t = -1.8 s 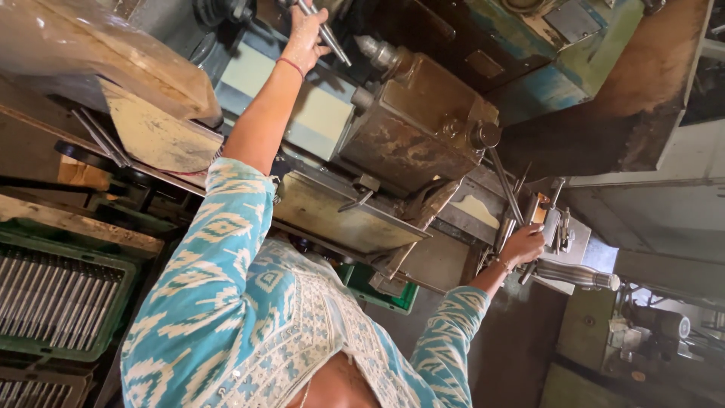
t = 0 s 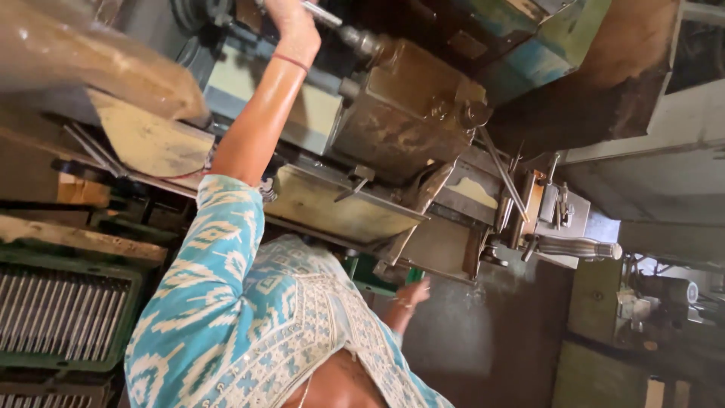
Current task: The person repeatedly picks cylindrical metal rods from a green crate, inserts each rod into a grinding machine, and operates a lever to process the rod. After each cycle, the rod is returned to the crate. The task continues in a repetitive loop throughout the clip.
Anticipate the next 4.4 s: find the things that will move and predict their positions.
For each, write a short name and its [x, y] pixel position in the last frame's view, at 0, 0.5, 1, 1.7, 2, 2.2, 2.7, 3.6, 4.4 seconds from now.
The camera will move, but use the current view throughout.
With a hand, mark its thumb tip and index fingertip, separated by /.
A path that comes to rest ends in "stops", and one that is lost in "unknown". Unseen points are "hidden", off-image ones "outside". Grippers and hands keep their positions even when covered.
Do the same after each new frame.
polished steel rod: hidden [206, 155] [49, 284] outside outside outside outside outside outside
small metal clamp with key handle: hidden [231, 130] [92, 245] [22, 302] outside [16, 304] [178, 248] [250, 273] [247, 279]
right hand: [431, 258]/[426, 264] [402, 268]/[389, 273] [147, 241]/[147, 254] [62, 270]/[47, 270] [2, 310]/[8, 290] [18, 296]/[24, 278] [194, 257]/[199, 246] [261, 281]/[264, 273] [257, 284]/[258, 277]

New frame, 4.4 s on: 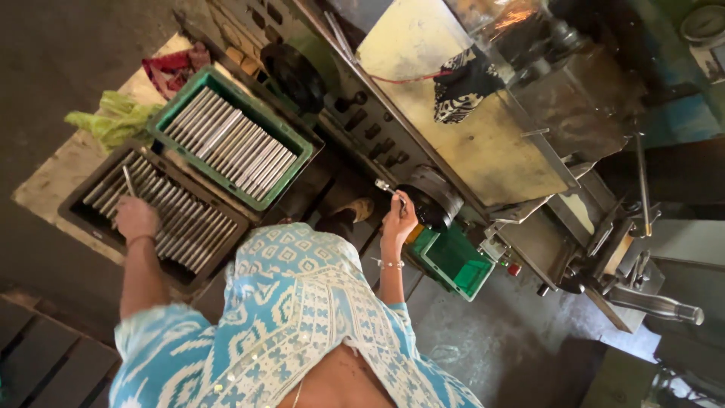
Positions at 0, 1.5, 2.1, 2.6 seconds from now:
dull steel rod: [131, 189] [335, 168] [336, 171] [335, 187]
small metal clamp with key handle: [387, 188] [364, 154] stops
left hand: [138, 184]/[119, 187] [363, 161]/[366, 143] [366, 174]/[359, 161] [376, 164]/[368, 163]
right hand: [395, 195]/[396, 192] [375, 174]/[379, 166] [389, 167]/[375, 185] [379, 173]/[388, 174]

